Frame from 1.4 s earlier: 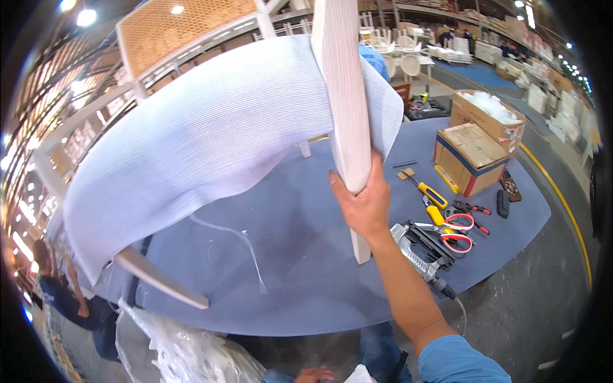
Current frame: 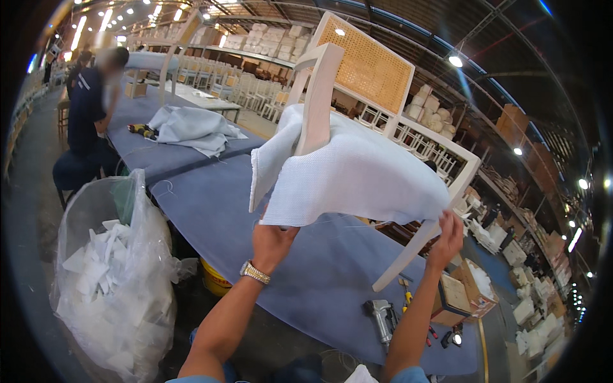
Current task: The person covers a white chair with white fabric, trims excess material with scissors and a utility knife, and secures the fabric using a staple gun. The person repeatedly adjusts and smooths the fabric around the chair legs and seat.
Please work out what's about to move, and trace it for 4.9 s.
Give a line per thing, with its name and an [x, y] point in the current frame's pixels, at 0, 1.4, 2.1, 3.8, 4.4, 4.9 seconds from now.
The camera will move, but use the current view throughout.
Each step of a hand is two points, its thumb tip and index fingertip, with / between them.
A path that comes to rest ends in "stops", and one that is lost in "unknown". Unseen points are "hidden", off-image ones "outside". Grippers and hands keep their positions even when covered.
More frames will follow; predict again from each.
white upholstery fabric: [354, 172] [354, 180] [350, 179] [350, 188] [358, 181] [358, 179]
red and white handled scissors: [413, 324] [413, 324] [413, 324] [276, 276] [282, 260] [292, 246]
left hand: [300, 224]/[284, 208] [321, 199]/[320, 175] [283, 187]/[277, 175] [278, 219]/[276, 217] stops
right hand: [446, 221]/[446, 212] [331, 139]/[323, 118] [329, 235]/[333, 223] [255, 275]/[273, 260] [255, 262]/[275, 249] [263, 243]/[285, 235]

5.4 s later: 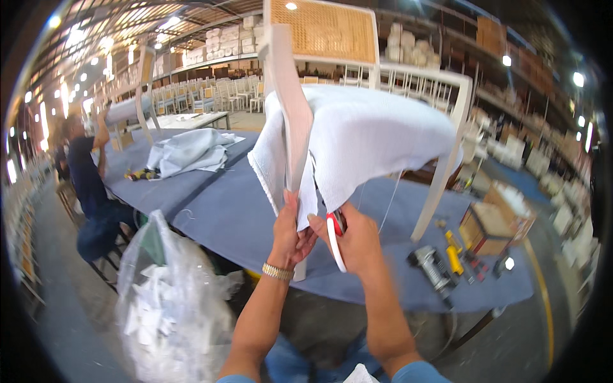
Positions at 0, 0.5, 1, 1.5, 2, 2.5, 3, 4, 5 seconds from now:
white upholstery fabric: [364, 139] [367, 131] [367, 122] [352, 136] [352, 136] [352, 136] [364, 136] [356, 136] [362, 133]
red and white handled scissors: [332, 222] [352, 210] [361, 190] [357, 180] [431, 234] [456, 255] stops
small white fabric scrap: [307, 199] [333, 203] [357, 206] [380, 209] [215, 342] hidden hidden hidden hidden
left hand: [302, 200]/[314, 204] [352, 196]/[356, 184] [381, 194]/[374, 180] [386, 209]/[383, 192] [216, 339]/[215, 342] [248, 212]/[231, 193] [314, 155]/[303, 129] [335, 155]/[320, 138] [331, 165]/[323, 149]
right hand: [313, 219]/[331, 209] [342, 202]/[366, 197] [346, 183]/[377, 173] [350, 174]/[374, 165] [462, 253]/[464, 243] [382, 217]/[373, 203] [319, 179]/[307, 157] [342, 94]/[328, 88] [402, 95]/[397, 94]

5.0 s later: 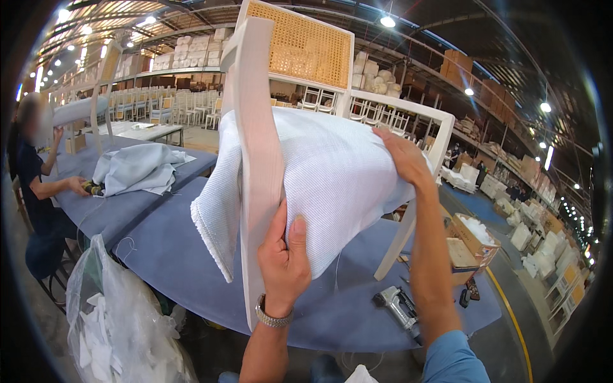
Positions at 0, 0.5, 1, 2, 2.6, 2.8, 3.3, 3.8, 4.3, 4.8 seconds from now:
white upholstery fabric: [330, 172] [306, 191] [314, 196] [314, 204] [314, 199] [305, 207] [303, 200] [315, 204] stops
left hand: [298, 220]/[287, 195] [271, 220]/[269, 193] [276, 216]/[286, 198] [288, 235]/[269, 221] [276, 243]/[284, 236] [264, 263]/[246, 244] [305, 233]/[257, 216] [289, 231]/[289, 227] [302, 235]/[283, 218] [290, 241]/[275, 225]
right hand: [382, 131]/[373, 129] [272, 170]/[275, 126] [237, 197]/[245, 129] [254, 212]/[251, 127] [249, 209]/[252, 131] [251, 208]/[254, 132] [246, 205]/[244, 128] [270, 223]/[248, 127] [274, 218]/[256, 128] [269, 223]/[251, 129]

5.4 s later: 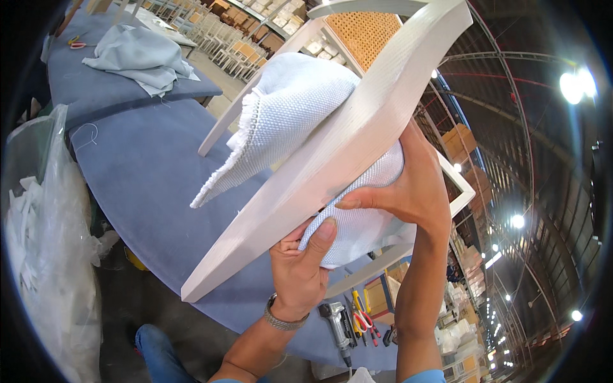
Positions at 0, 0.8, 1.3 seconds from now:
white upholstery fabric: [369, 196] [364, 197] [384, 170]
left hand: [327, 223]/[331, 204] [312, 214]/[312, 189] [291, 172]/[278, 144]
right hand: [339, 206]/[376, 105] [359, 178]/[381, 106] [319, 188]/[393, 117]

